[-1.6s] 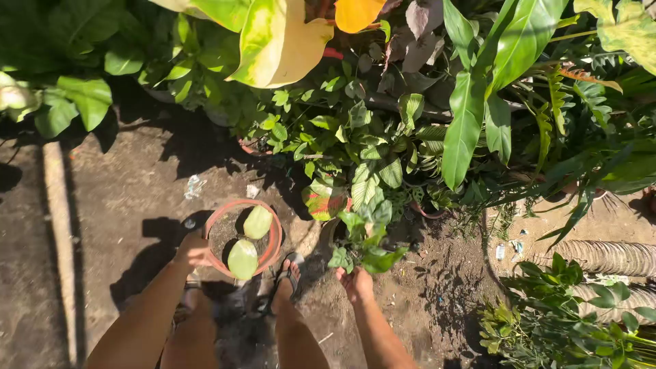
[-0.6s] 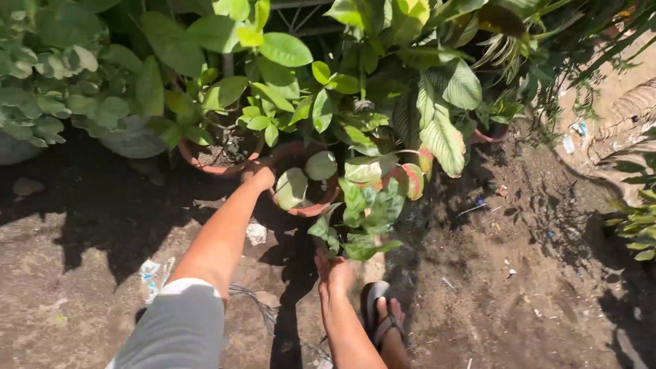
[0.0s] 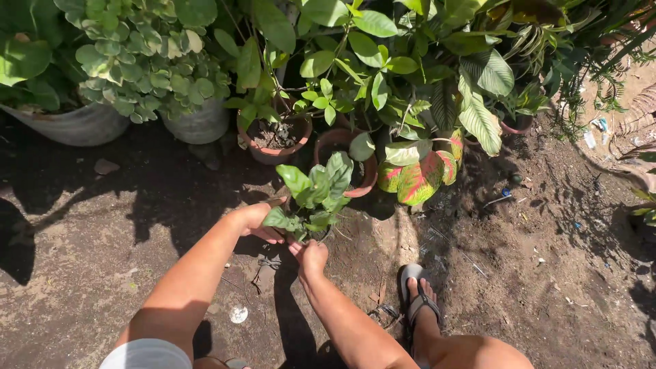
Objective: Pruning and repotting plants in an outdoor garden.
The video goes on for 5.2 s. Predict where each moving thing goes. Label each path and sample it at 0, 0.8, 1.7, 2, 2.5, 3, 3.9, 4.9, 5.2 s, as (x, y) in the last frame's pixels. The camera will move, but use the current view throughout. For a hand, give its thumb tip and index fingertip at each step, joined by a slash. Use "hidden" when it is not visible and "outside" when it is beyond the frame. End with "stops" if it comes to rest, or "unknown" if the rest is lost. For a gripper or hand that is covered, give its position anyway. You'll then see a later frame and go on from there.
round terracotta pot with two pale oval leaves: (345, 162) (345, 162) (362, 151) (363, 166) (363, 166) (363, 166) hidden hidden hidden
small gray pot with dark green leafy plant: (308, 208) (315, 152) (396, 134) (349, 166) (349, 166) hidden hidden hidden hidden
left hand: (286, 223)/(290, 228) (261, 201)/(260, 184) (247, 189)/(246, 179) (239, 225)/(221, 223) (352, 225)/(338, 184) outside outside outside outside
right hand: (310, 238)/(307, 238) (282, 210)/(277, 215) (332, 189)/(332, 192) (316, 199)/(302, 206) (427, 207)/(401, 205) outside outside outside outside

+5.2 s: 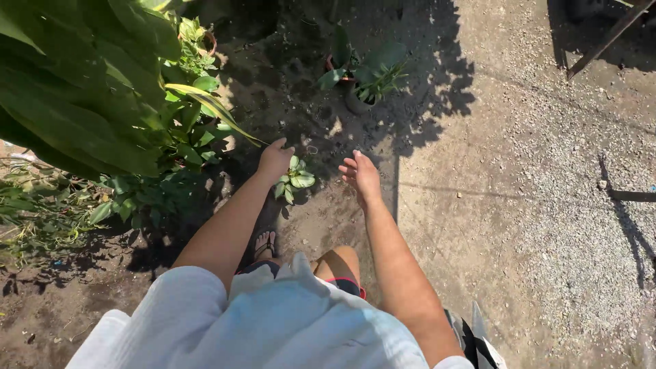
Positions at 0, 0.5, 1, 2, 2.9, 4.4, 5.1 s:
gray pot with pale variegated broad-leaf plant: (293, 179) (293, 179) (293, 179) (280, 180) (203, 315) (362, 131) outside
left hand: (291, 151)/(283, 142) (254, 191)/(243, 186) (250, 218)/(245, 216) (274, 201)/(268, 201) (196, 326)/(202, 308) (305, 170)/(286, 157) (265, 60)/(250, 53)
right hand: (359, 154)/(354, 151) (340, 164)/(337, 170) (307, 199)/(307, 199) (322, 191)/(320, 191) (269, 251)/(266, 254) (356, 116)/(334, 129) (302, 27)/(289, 33)

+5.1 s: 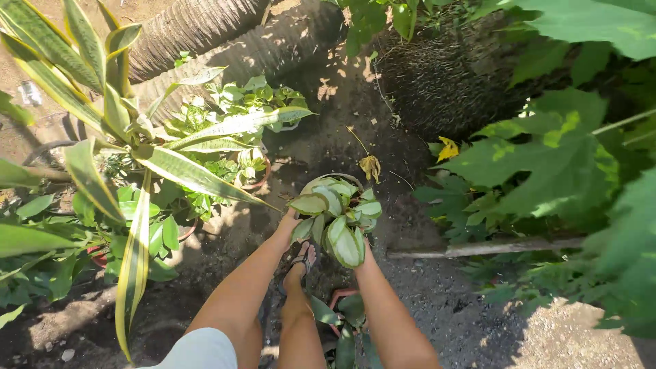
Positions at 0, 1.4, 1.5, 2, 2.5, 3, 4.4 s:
gray pot with pale variegated broad-leaf plant: (334, 213) (311, 164) (313, 159) (244, 200) stops
gray pot with narrow striped-leaf plant: (345, 354) (345, 354) (345, 354) (345, 354) (345, 354) (345, 354) (340, 259)
left hand: (307, 222)/(303, 204) (283, 197)/(290, 192) (293, 202)/(289, 201) (316, 220)/(301, 210) (316, 236)/(308, 226) (318, 251)/(313, 241) (321, 251)/(324, 243)
right hand: (351, 217)/(339, 212) (327, 181)/(318, 184) (326, 182)/(324, 183) (336, 203)/(341, 199) (363, 247)/(364, 241) (402, 268)/(403, 262) (382, 266)/(379, 262)

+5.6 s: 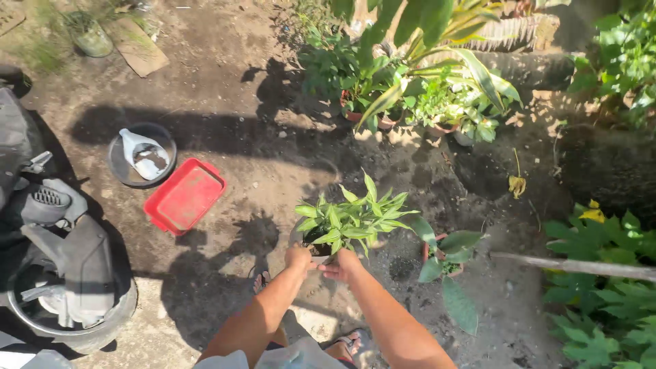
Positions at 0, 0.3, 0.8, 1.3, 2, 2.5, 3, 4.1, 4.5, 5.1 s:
gray pot with narrow striped-leaf plant: (333, 228) (284, 194) (241, 62) outside outside outside outside outside outside outside
left hand: (304, 251)/(299, 242) (272, 230)/(263, 219) (246, 136)/(241, 128) (222, 59)/(220, 56) outside outside outside outside outside outside
right hand: (330, 248)/(319, 254) (300, 224)/(289, 228) (269, 122)/(261, 131) (248, 55)/(241, 60) outside outside outside outside outside outside

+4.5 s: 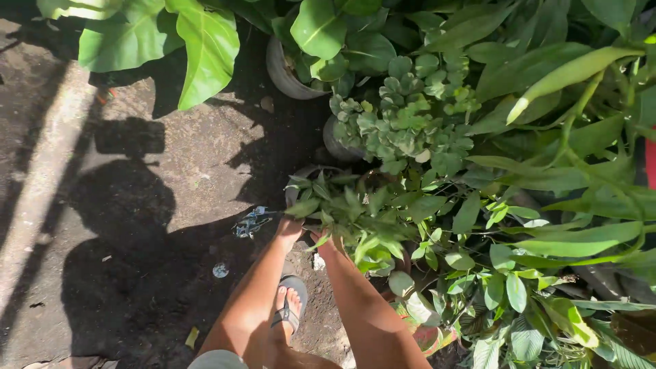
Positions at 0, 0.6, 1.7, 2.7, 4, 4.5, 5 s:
gray pot with narrow striped-leaf plant: (328, 203) (352, 194) (352, 194) hidden hidden hidden hidden
left hand: (295, 204)/(305, 200) (285, 226)/(272, 219) outside outside outside outside outside
right hand: (326, 227)/(321, 224) (329, 252)/(334, 237) outside outside outside outside outside

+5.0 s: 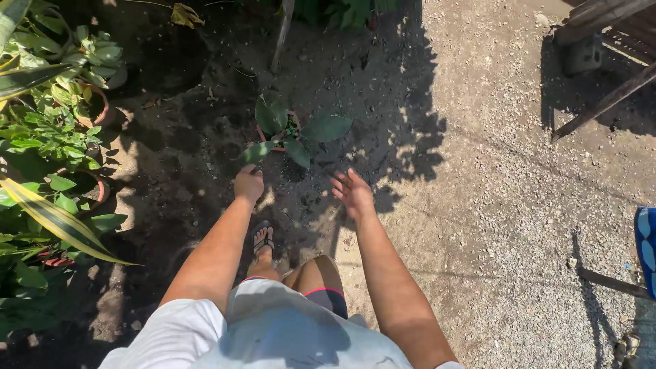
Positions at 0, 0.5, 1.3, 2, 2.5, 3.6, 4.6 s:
hexagonal orange pot with broad-leaf snake plant: (280, 131) (280, 131) (304, 184) (290, 194) (202, 286) outside outside
left hand: (259, 172)/(252, 165) (254, 194)/(251, 188) (275, 191)/(271, 180) (275, 223)/(276, 215) (212, 304)/(217, 295) outside outside
right hand: (351, 171)/(347, 170) (343, 177)/(339, 174) (335, 178)/(340, 180) (312, 167)/(312, 171) (151, 286)/(171, 309) outside outside

